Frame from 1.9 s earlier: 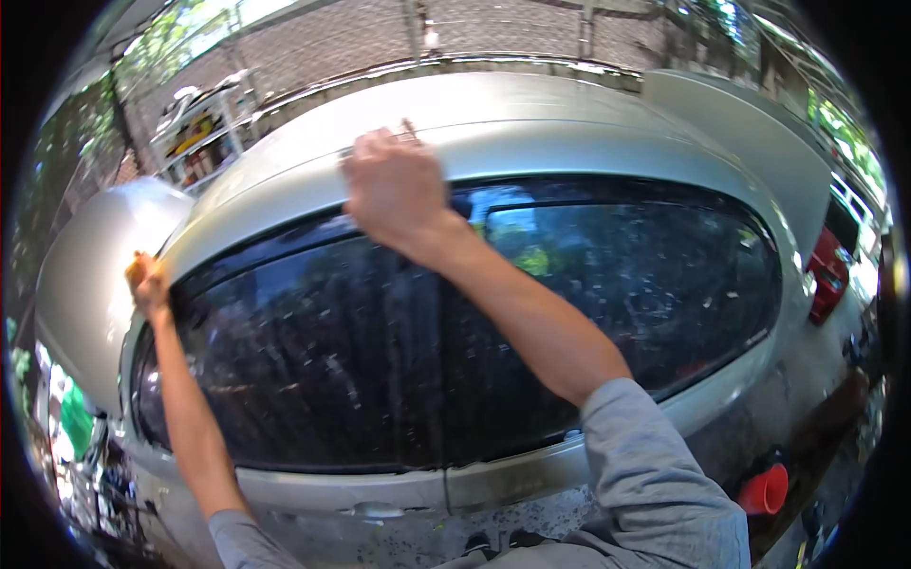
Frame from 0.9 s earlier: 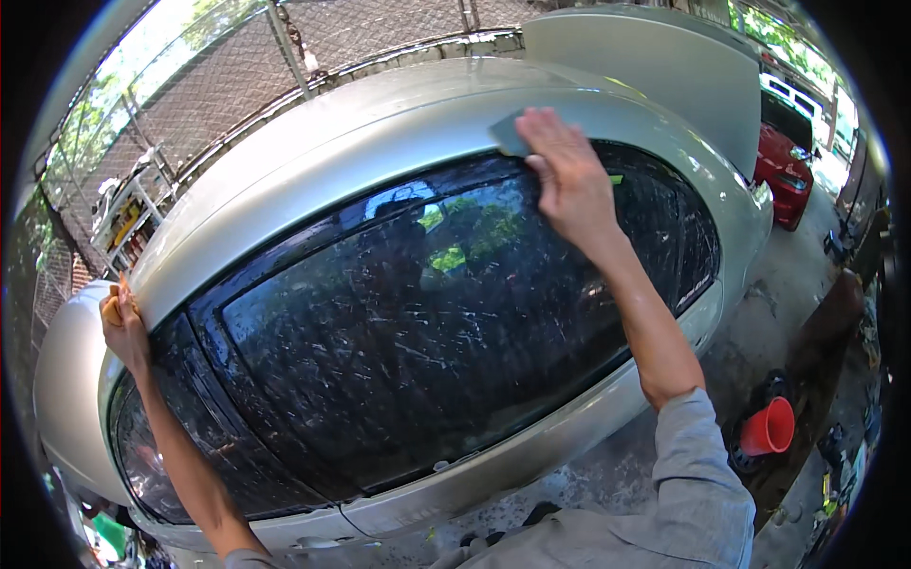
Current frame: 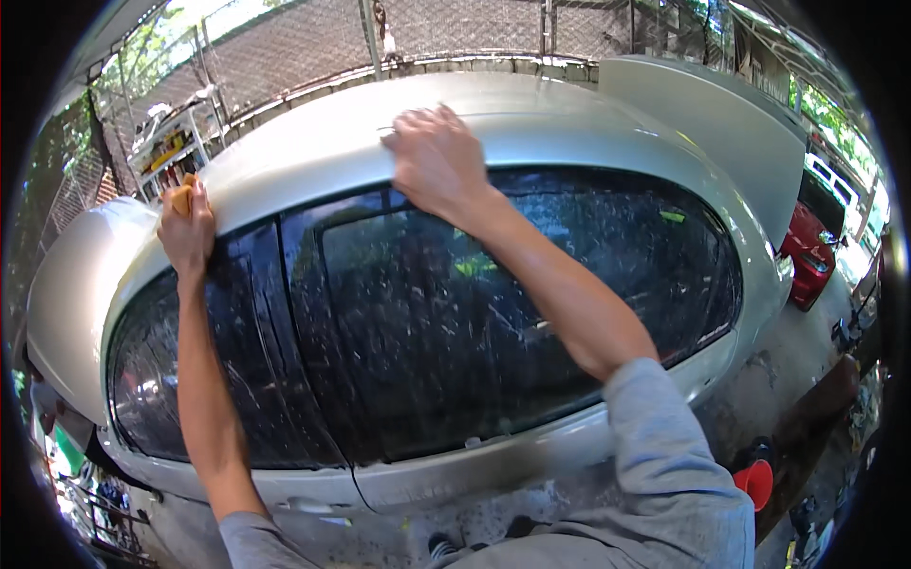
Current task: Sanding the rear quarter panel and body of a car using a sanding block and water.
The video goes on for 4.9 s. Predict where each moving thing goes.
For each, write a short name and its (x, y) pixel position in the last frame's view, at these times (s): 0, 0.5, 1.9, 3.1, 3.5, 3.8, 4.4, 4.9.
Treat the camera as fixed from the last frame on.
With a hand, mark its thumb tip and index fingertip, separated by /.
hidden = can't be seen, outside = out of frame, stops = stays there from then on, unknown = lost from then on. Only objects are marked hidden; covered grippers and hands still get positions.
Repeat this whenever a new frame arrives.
gray-green sandpaper pad: (396, 139) (499, 126) (725, 222) (769, 477) hidden hidden hidden (745, 424)
orange cloth: (181, 199) (162, 212) (215, 173) (762, 363) (764, 408) (762, 443) (754, 495) (757, 423)
left hand: (192, 183)/(188, 191) (181, 194)/(178, 198) (203, 180)/(198, 167) (758, 374)/(760, 371) (728, 498)/(726, 497) (699, 499)/(692, 497) (757, 495)/(753, 481) (741, 410)/(751, 417)
right hand: (398, 170)/(394, 153) (523, 142)/(520, 135) (718, 233)/(722, 218) (774, 477)/(772, 477) (722, 512)/(727, 509) (695, 513)/(693, 512) (756, 497)/(750, 494) (756, 407)/(745, 417)

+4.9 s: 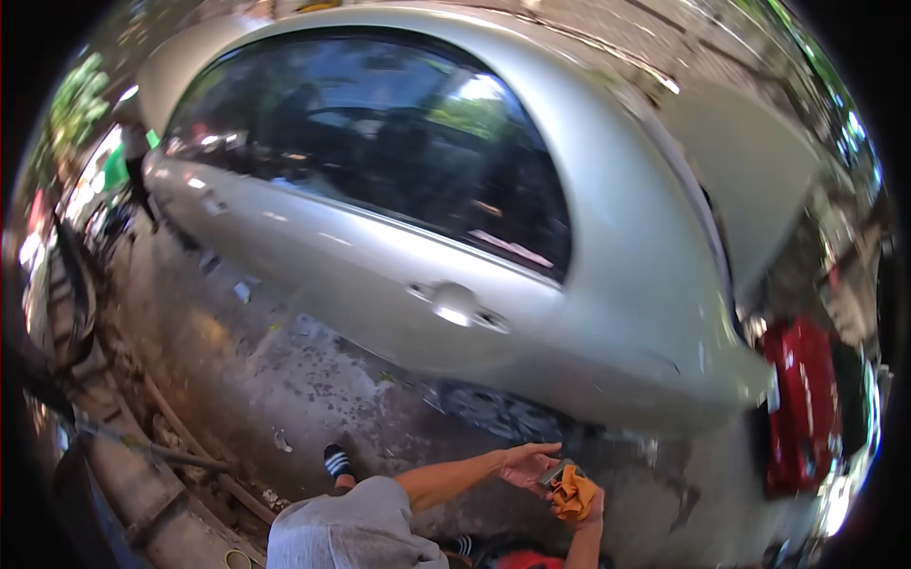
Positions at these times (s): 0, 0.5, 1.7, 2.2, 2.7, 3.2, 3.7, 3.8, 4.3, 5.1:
gray-green sandpaper pad: (555, 475) (296, 191) (233, 53) (208, 71) (204, 75) (209, 72) (199, 90) (208, 69) (197, 93) (200, 81)
orange cloth: (572, 494) (330, 183) (229, 37) (215, 54) (207, 51) (225, 52) (189, 111) (192, 136) (187, 119) (193, 166)
left hand: (559, 448)/(570, 475) (275, 182)/(299, 185) (233, 62)/(238, 55) (204, 82)/(211, 68) (201, 87)/(207, 71) (204, 87)/(214, 69) (197, 98)/(204, 84) (206, 83)/(211, 70) (199, 97)/(200, 90) (199, 92)/(202, 83)
right hand: (588, 474)/(563, 467) (344, 141)/(313, 172) (221, 43)/(227, 42) (214, 53)/(216, 55) (208, 58)/(205, 58) (225, 49)/(228, 48) (190, 102)/(197, 100) (189, 130)/(196, 131) (189, 117)/(188, 112) (193, 163)/(194, 166)

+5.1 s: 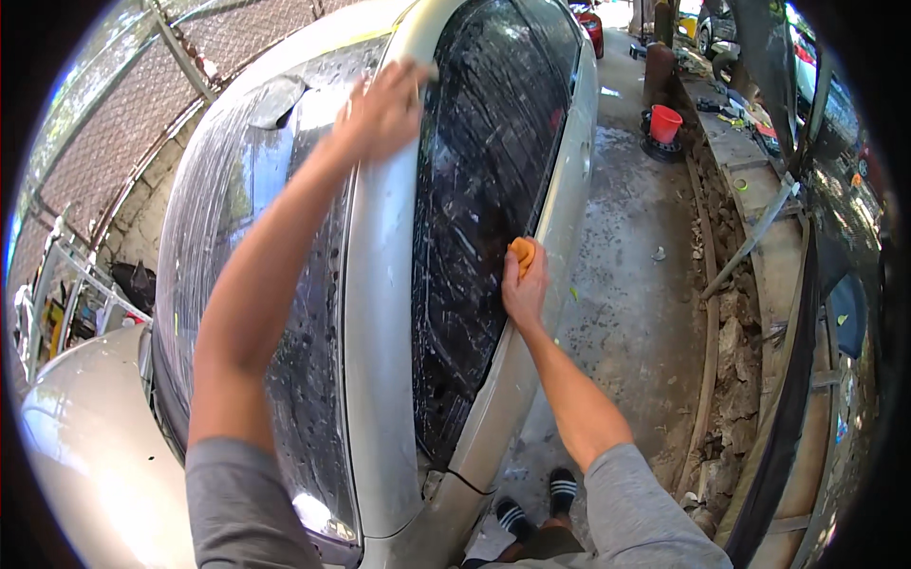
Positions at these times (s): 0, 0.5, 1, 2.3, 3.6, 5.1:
gray-green sandpaper pad: (424, 77) (438, 230) (424, 203) (401, 47) (403, 167) (467, 354)
orange cloth: (521, 255) (533, 276) (492, 219) (512, 295) (518, 292) (509, 368)
left hand: (420, 115)/(433, 79) (415, 260)/(432, 203) (417, 258)/(426, 201) (404, 72)/(388, 42) (401, 210)/(408, 153) (429, 367)/(432, 307)
right hand: (517, 251)/(530, 237) (518, 276)/(532, 263) (488, 222)/(475, 214) (507, 292)/(514, 275) (505, 296)/(516, 274) (535, 336)/(507, 318)

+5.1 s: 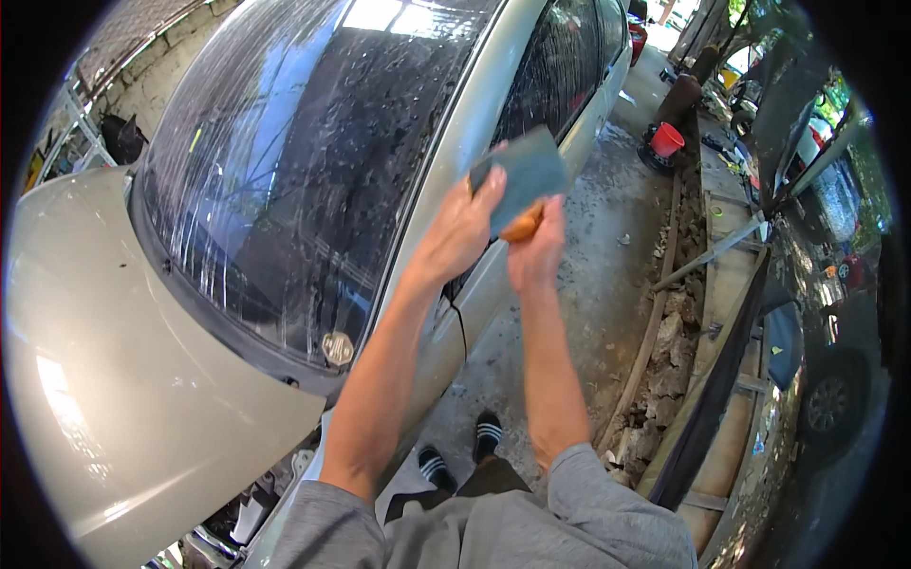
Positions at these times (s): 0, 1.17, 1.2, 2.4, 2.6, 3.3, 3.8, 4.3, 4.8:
gray-green sandpaper pad: (520, 178) (420, 293) (424, 285) (463, 175) (507, 106) (478, 90) (409, 241) (477, 101) (470, 256)
orange cloth: (522, 223) (466, 181) (467, 192) (417, 120) (432, 121) (404, 100) (394, 100) (404, 106) (474, 149)
left hand: (499, 170)/(495, 145) (466, 192)/(462, 170) (466, 197)/(465, 175) (431, 132)/(427, 99) (440, 134)/(439, 98) (422, 102)/(406, 71) (419, 106)/(401, 73) (426, 112)/(407, 76) (465, 159)/(462, 133)
right hand: (554, 198)/(529, 187) (396, 302)/(440, 268) (401, 291)/(446, 257) (452, 187)/(480, 149) (478, 140)/(505, 108) (459, 140)/(480, 99) (418, 249)/(427, 195) (457, 136)/(477, 93) (469, 262)/(476, 253)

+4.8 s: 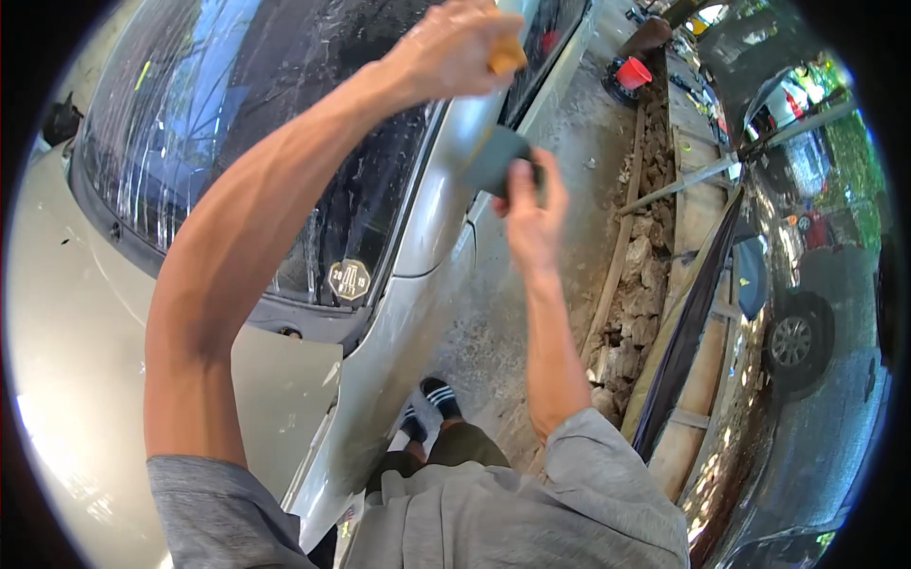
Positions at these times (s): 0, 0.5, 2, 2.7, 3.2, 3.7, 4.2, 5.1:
gray-green sandpaper pad: (498, 164) (433, 195) (404, 284) (408, 279) (445, 198) (436, 224) (456, 144) (424, 255)
orange cloth: (504, 54) hidden hidden (416, 68) (411, 55) (401, 56) (420, 61) hidden
left hand: (492, 63)/(491, 36) (427, 48)/(417, 12) (429, 62)/(417, 40) (452, 86)/(459, 53) (432, 76)/(434, 33) (421, 80)/(423, 35) (435, 78)/(443, 35) (448, 35)/(426, 9)
right hand: (503, 170)/(500, 162) (416, 194)/(445, 206) (385, 274)/(406, 269) (408, 256)/(414, 273) (437, 184)/(444, 197) (436, 183)/(442, 194) (442, 129)/(456, 136) (409, 221)/(436, 241)

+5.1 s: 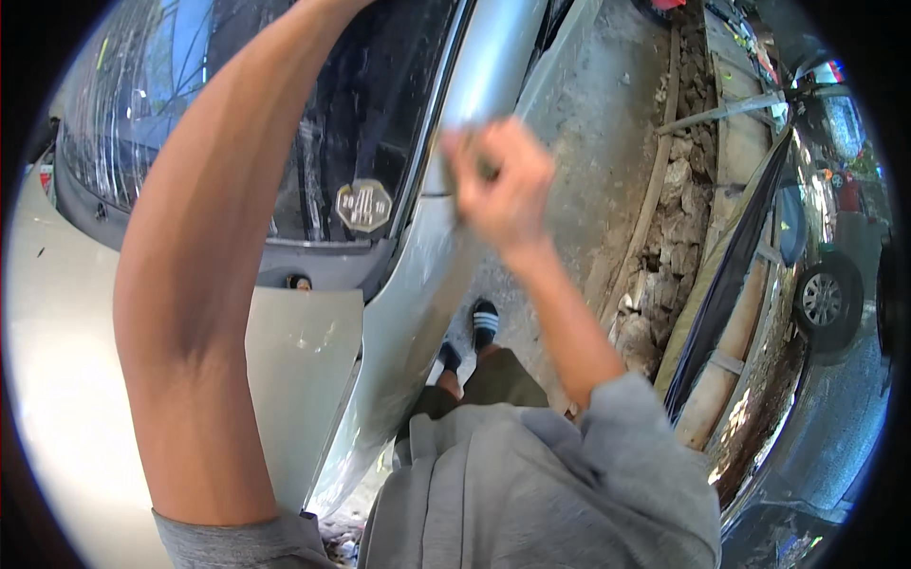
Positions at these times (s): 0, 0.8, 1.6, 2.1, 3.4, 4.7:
gray-green sandpaper pad: (467, 165) (471, 198) (485, 96) (465, 187) outside hidden
left hand: outside outside (486, 4)/outside outside outside unknown
right hand: (446, 123)/(481, 148) (482, 165)/(473, 202) (461, 86)/(485, 105) (451, 155)/(466, 165) outside (462, 118)/(494, 132)

